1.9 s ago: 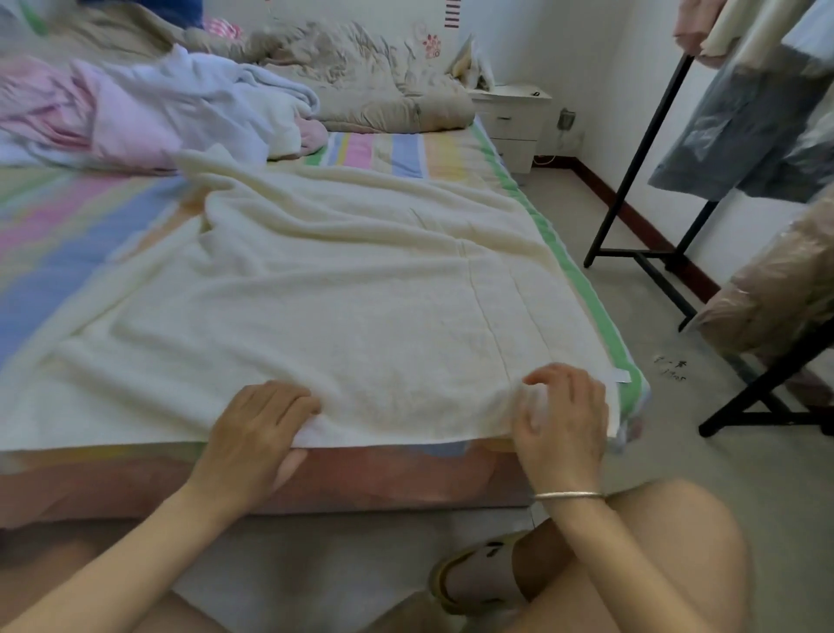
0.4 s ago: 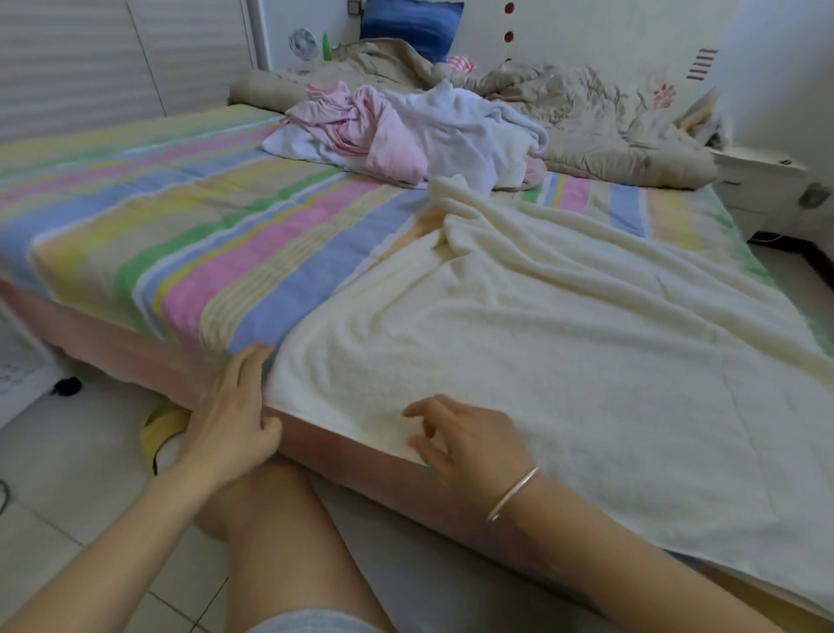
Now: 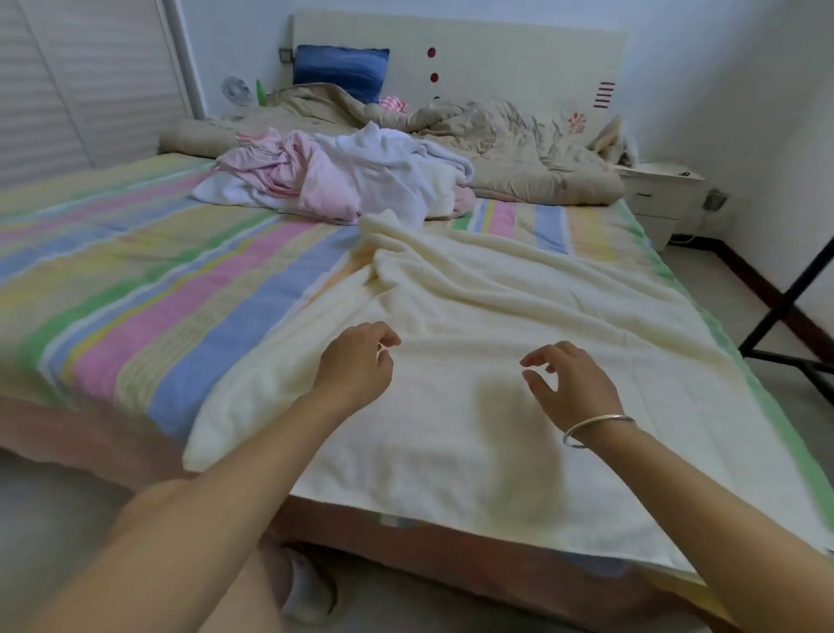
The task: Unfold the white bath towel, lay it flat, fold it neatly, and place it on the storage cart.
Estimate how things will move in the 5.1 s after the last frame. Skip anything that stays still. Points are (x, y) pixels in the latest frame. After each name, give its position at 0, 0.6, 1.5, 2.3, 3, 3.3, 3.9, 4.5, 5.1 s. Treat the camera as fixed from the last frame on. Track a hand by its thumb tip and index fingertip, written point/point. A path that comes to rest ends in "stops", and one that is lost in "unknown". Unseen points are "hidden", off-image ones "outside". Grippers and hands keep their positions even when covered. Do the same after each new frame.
white bath towel: (502, 372) (502, 372) (491, 366) (499, 346) (526, 346) (521, 341) (515, 335) stops
left hand: (381, 348)/(396, 338) (536, 248)/(541, 248) (539, 287)/(538, 291) (596, 244)/(604, 233) (564, 274)/(566, 274) (557, 269)/(552, 266) (494, 251)/(505, 246) (515, 241)/(510, 244) (504, 256)/(512, 249)
right hand: (526, 367)/(522, 362) (651, 276)/(649, 274) (642, 276)/(647, 269) (602, 258)/(603, 271) (631, 268)/(624, 278) (638, 262)/(640, 263) (631, 269)/(639, 277) (642, 263)/(648, 273) (639, 264)/(650, 277)

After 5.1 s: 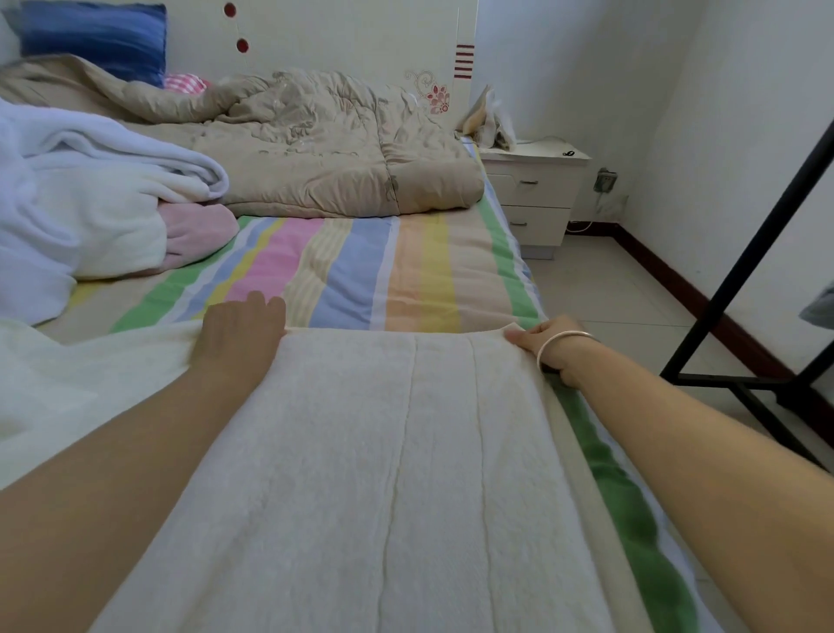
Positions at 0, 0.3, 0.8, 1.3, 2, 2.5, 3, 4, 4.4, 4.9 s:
white bath towel: (287, 509) (268, 544) outside outside hidden outside (83, 534) (131, 494) (172, 503) (189, 483)
left hand: (248, 345)/(252, 334) (340, 357)/(347, 322) outside outside outside outside outside outside outside outside
right hand: (499, 326)/(523, 340) (530, 333)/(550, 355) (542, 452)/(575, 475) (583, 506)/(613, 548) outside/(621, 531) outside outside/(24, 360) outside/(10, 325) outside outside

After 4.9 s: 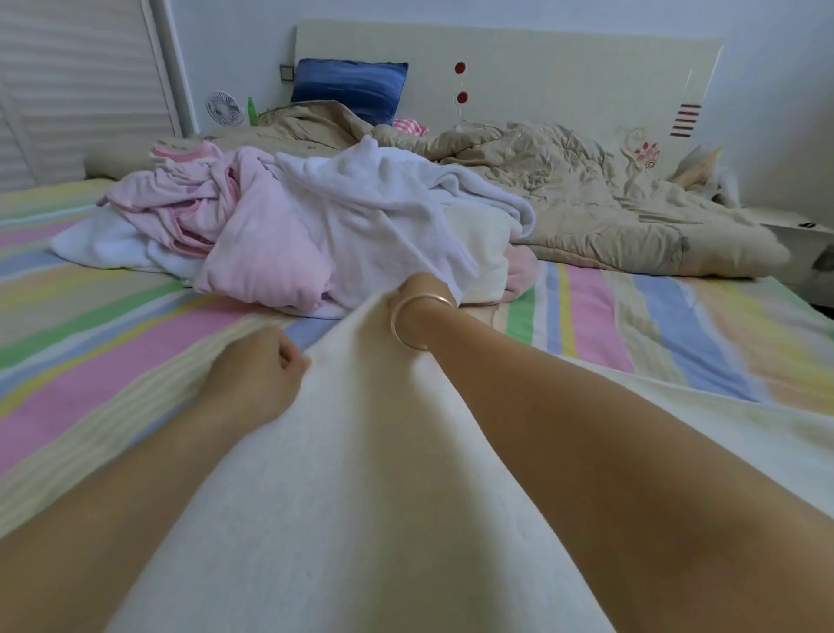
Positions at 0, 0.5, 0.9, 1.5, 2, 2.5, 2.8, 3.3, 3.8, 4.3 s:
white bath towel: (456, 509) (453, 513) (466, 502) (516, 528) (516, 528) (541, 522) (555, 530) (562, 546) outside outside
left hand: (305, 353)/(292, 366) (358, 300)/(328, 328) (358, 295)/(346, 285) (637, 402)/(629, 367) (750, 446)/(709, 409) (691, 389)/(688, 388) (683, 380)/(690, 383) (629, 388)/(617, 373) (552, 480)/(600, 453) unknown
right hand: (396, 299)/(401, 309) (405, 305)/(441, 315) (445, 338)/(450, 331) (655, 431)/(653, 397) outside outside outside outside outside unknown

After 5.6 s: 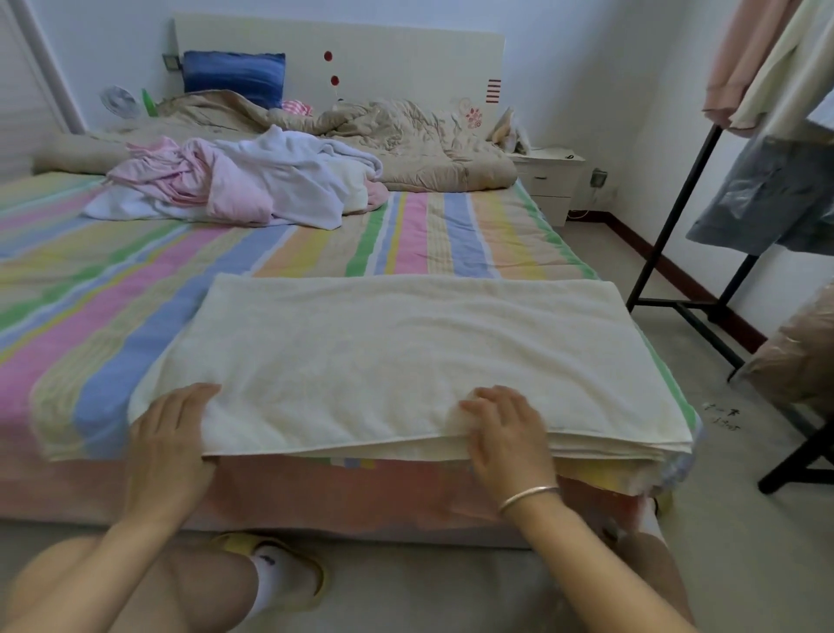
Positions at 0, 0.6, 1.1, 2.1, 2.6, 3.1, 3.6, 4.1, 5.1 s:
white bath towel: (410, 363) (406, 373) (400, 365) (377, 358) (424, 363) (411, 359) (408, 368) (386, 373) (352, 372)
left hand: (185, 474)/(212, 398) (140, 434)/(143, 376) (108, 440)/(119, 429) (113, 444)/(128, 439) (291, 391)/(289, 415) (385, 424)/(386, 433) (383, 445)/(408, 477) (556, 386)/(552, 352) (374, 295)/(394, 309)
right hand: (476, 433)/(468, 407) (255, 430)/(228, 408) (235, 439)/(220, 423) (138, 468)/(164, 433) (370, 438)/(363, 451) (489, 411)/(485, 422) (489, 439)/(493, 463) (588, 431)/(590, 448) (408, 345)/(422, 325)

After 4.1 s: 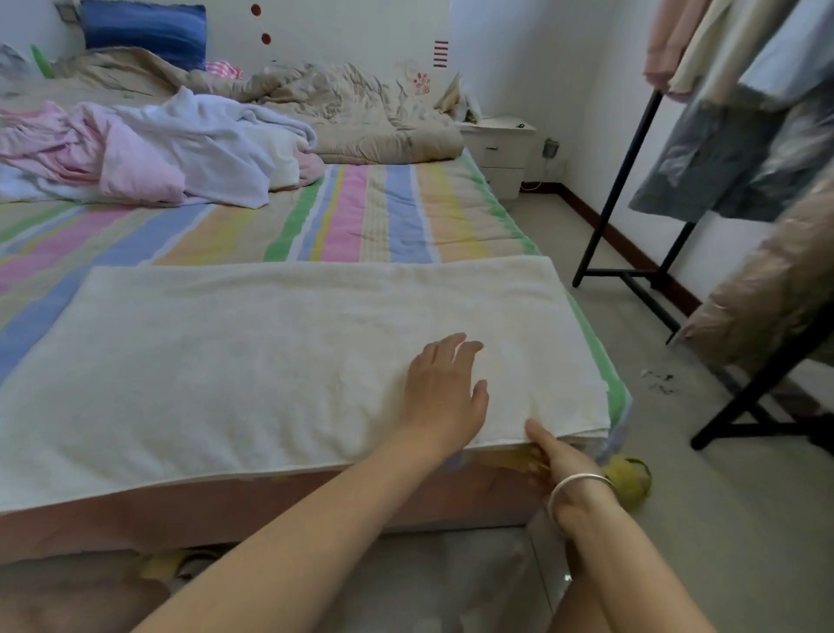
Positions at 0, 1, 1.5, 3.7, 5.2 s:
white bath towel: (319, 365) (262, 368) (229, 369) (323, 349) (371, 366)
left hand: (484, 374)/(481, 337) (282, 283)/(304, 298) (288, 314)/(280, 299) (322, 217)/(314, 213) (360, 300)/(344, 254)
right hand: (521, 418)/(524, 434) (314, 340)/(332, 316) (260, 409)/(252, 361) (338, 282)/(319, 305) (396, 279)/(426, 303)

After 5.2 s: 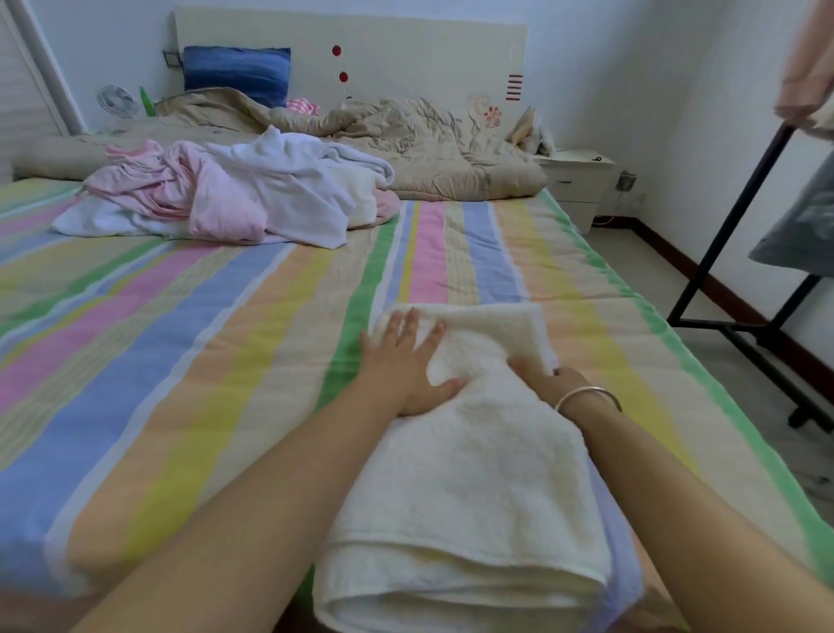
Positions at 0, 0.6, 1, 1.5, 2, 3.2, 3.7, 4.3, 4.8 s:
white bath towel: (467, 457) (417, 408) (381, 403) (380, 408) (380, 408) outside outside outside outside
left hand: (462, 377)/(441, 318) (363, 367)/(332, 322) (360, 378)/(332, 348) (357, 391)/(325, 351) (285, 386)/(261, 342) outside outside unknown
right hand: (509, 357)/(537, 383) (488, 332)/(480, 343) (453, 377)/(465, 418) (377, 369)/(393, 332) (456, 355)/(473, 329) outside outside outside outside

